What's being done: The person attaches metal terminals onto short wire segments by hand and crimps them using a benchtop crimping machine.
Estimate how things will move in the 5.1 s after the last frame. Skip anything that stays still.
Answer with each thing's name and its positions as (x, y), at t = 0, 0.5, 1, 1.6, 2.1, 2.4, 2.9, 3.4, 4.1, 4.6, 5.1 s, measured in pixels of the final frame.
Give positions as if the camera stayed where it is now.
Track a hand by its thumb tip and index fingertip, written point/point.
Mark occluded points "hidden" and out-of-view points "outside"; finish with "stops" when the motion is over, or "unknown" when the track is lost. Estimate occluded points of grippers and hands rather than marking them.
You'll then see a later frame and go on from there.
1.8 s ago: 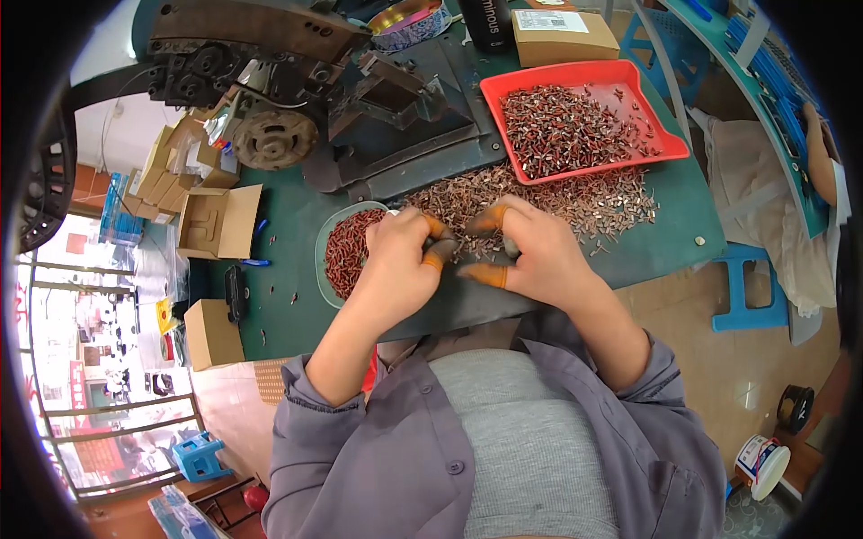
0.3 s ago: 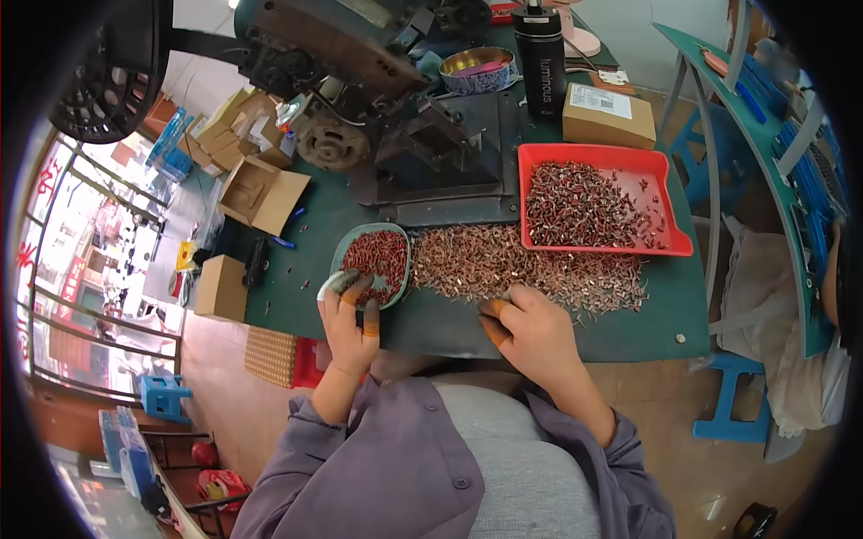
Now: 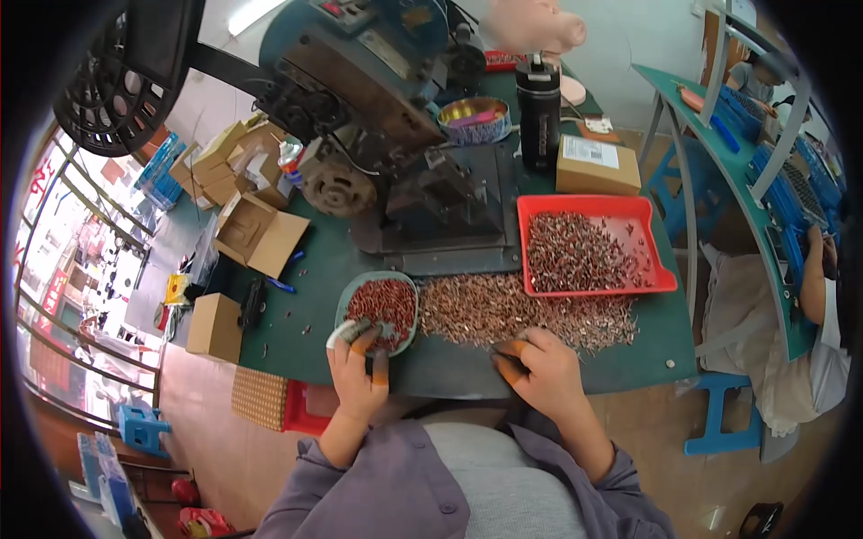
small metal terminal: hidden hidden hidden hidden hidden hidden hidden (479, 338) (464, 333) (418, 346) (411, 340)
left hand: (380, 351)/(377, 329) (384, 356)/(383, 336) (385, 360)/(383, 342) (385, 352)/(385, 334) (381, 356)/(382, 336) (391, 355)/(391, 335) (416, 357)/(420, 336) (459, 345)/(468, 337) (449, 336)/(449, 332) (408, 350)/(405, 342) (376, 308)/(375, 304)
right hand: (500, 360)/(504, 347) (507, 358)/(511, 345) (508, 354)/(514, 343) (516, 354)/(527, 347) (496, 364)/(496, 351) (491, 375)/(491, 360) (487, 368)/(491, 357) (489, 352)/(492, 337) (464, 344)/(470, 327) (418, 349)/(420, 345) (414, 347)/(420, 342)

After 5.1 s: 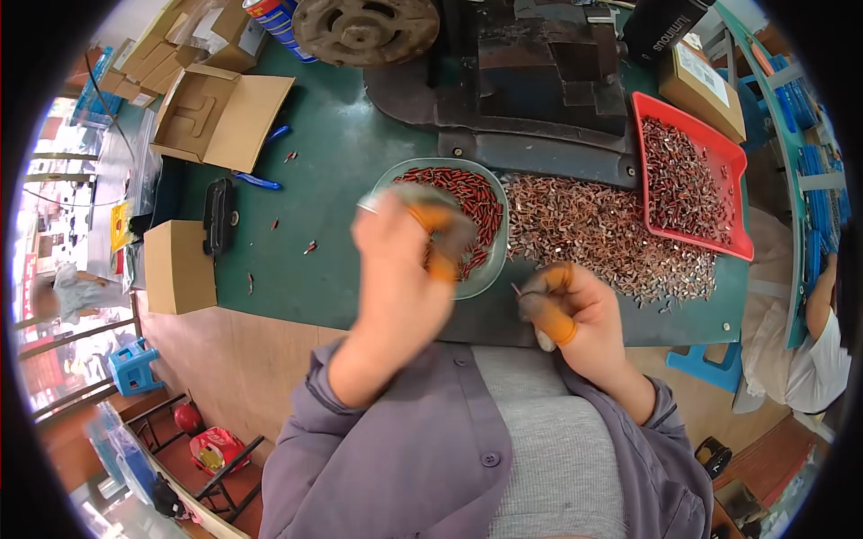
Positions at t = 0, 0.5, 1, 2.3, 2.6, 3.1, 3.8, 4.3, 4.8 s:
small metal terminal: (515, 288) (545, 273) (519, 253) hidden (627, 98) (600, 18) (604, 14) (597, 11) hidden
short red wire segment: hidden hidden (505, 256) (563, 269) (617, 132) (595, 17) (599, 10) (595, 9) hidden
left hand: (454, 233)/(454, 227) (442, 194)/(431, 184) (495, 263)/(493, 249) (531, 270)/(546, 255) (566, 150)/(596, 130) (570, 42)/(575, 28) (577, 41)/(579, 24) (570, 37)/(571, 22) (559, 33)/(562, 16)
right hand: (523, 302)/(527, 292) (552, 287)/(557, 274) (531, 263)/(527, 250) (563, 239)/(553, 231) (640, 118)/(628, 113) (615, 24)/(609, 29) (614, 20)/(609, 28) (599, 20)/(600, 20) (603, 34)/(611, 28)

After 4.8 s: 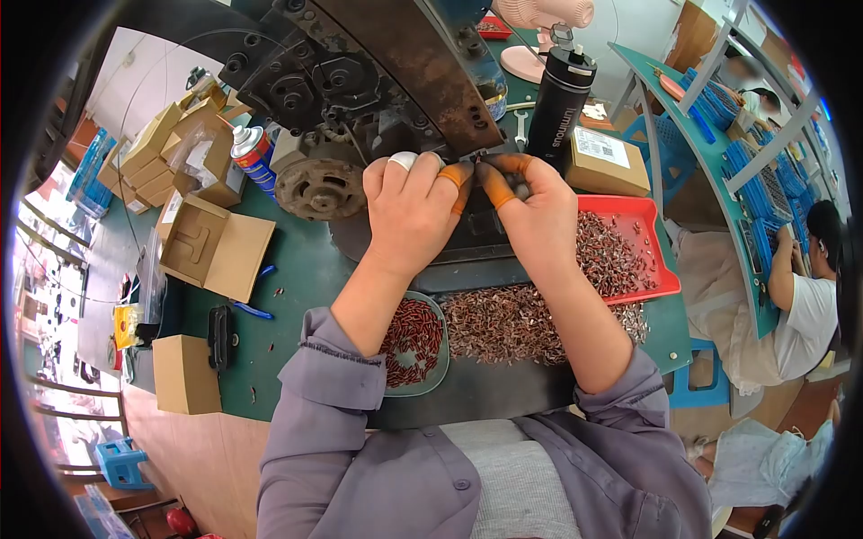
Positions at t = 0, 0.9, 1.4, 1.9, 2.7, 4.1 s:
short red wire segment: hidden hidden (411, 322) (436, 336) (466, 361) (472, 376)
left hand: (455, 185)/(451, 177) (406, 337)/(401, 320) (395, 333)/(397, 318) (428, 346)/(424, 331) (461, 370)/(450, 360) (465, 388)/(461, 374)
right hand: (485, 175)/(494, 165) (533, 304)/(531, 290) (432, 337)/(431, 319) (442, 326)/(436, 331) (517, 380)/(517, 372) (514, 372)/(522, 364)

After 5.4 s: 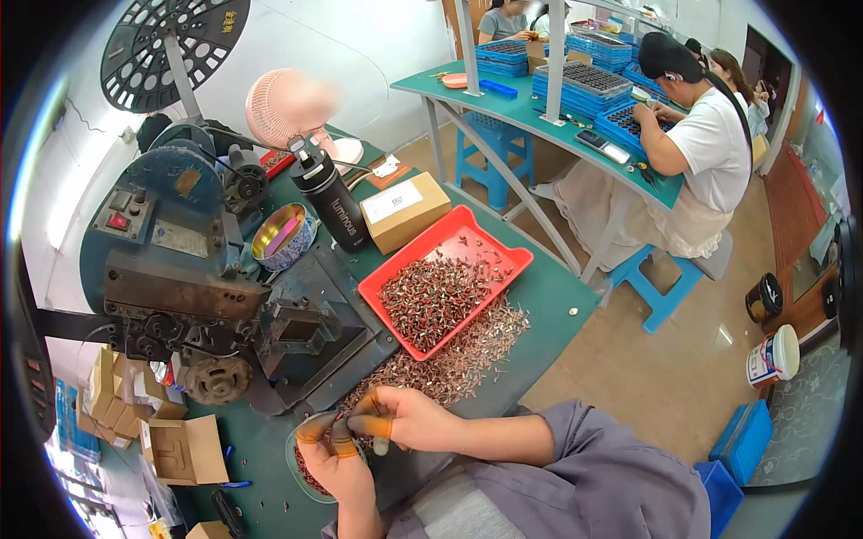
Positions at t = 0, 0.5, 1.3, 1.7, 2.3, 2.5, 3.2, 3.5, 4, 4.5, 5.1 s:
short red wire segment: (343, 415) (355, 430) (276, 375) (268, 318) (270, 308) (271, 308) (276, 324) (279, 331) (284, 344) (363, 345) hidden
small metal terminal: hidden (361, 421) (322, 370) (274, 310) (276, 303) (275, 304) (277, 319) (278, 327) (281, 340) (359, 337) hidden
left hand: (337, 423)/(329, 419) (348, 432)/(336, 427) (278, 387)/(265, 389) (276, 339)/(264, 339) (279, 327)/(266, 326) (281, 327)/(267, 325) (278, 328)/(267, 328) (272, 322)/(264, 326) (286, 359)/(283, 359) (354, 370)/(345, 362) (323, 449)/(317, 445)
right hand: (357, 424)/(355, 422) (361, 423)/(363, 433) (333, 373)/(337, 375) (277, 310)/(280, 311) (279, 302)/(282, 304) (278, 305)/(281, 306) (280, 312)/(290, 301) (277, 313)/(283, 302) (295, 345)/(298, 338) (378, 347)/(372, 339) (409, 374)/(397, 359)

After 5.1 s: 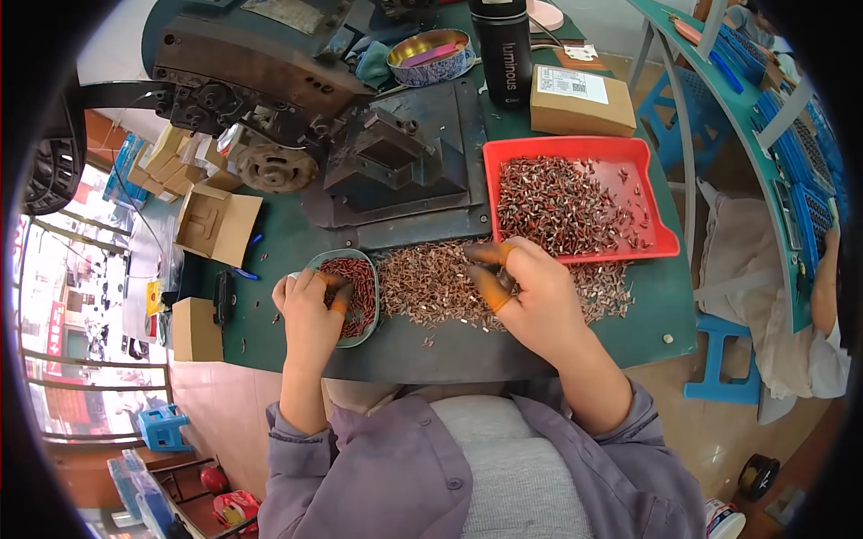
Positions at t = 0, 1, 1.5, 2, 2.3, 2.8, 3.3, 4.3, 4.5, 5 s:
short red wire segment: hidden (339, 311) (375, 305) (378, 320) (384, 326) (386, 326) (340, 238) (364, 115) (364, 114) hidden
small metal terminal: hidden hidden hidden (424, 341) (430, 353) (423, 291) (415, 204) (374, 109) (374, 108) hidden
left hand: (342, 290)/(339, 283) (333, 315)/(333, 303) (373, 315)/(363, 295) (373, 329)/(363, 318) (380, 336)/(368, 323) (379, 334)/(368, 326) (335, 252)/(320, 243) (368, 143)/(350, 139) stops
right hand: (480, 278)/(478, 253) (339, 321)/(344, 318) (386, 315)/(386, 302) (442, 361)/(435, 346) (439, 360)/(442, 351) (454, 388)/(441, 370) (423, 228)/(429, 220) (371, 115)/(383, 119) (372, 115)/(382, 119) (376, 123)/(382, 116)

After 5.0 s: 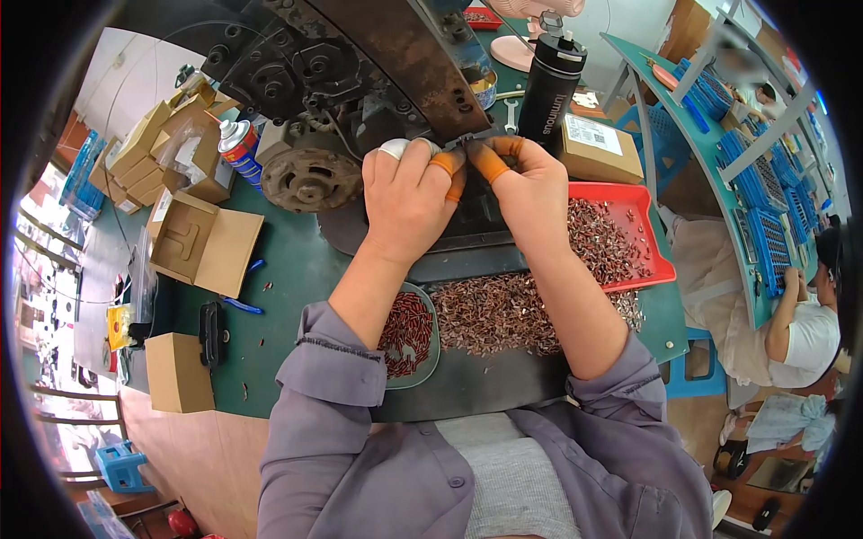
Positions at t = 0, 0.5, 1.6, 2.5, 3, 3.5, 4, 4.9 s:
short red wire segment: hidden hidden hidden hidden hidden (434, 341) (439, 334) (447, 329)
left hand: (454, 171)/(448, 162) (408, 318)/(405, 290) (405, 334)/(400, 324) (421, 350)/(417, 339) (422, 354)/(418, 342) (429, 352)/(425, 341) (431, 347)/(429, 335) (427, 341)/(429, 329)
right hand: (474, 153)/(475, 147) (573, 267)/(591, 277) (567, 512)/(559, 516) (633, 415)/(594, 463) (710, 371)/(664, 442) (737, 332)/(693, 417) (647, 255)/(600, 338) (457, 337)/(459, 326)

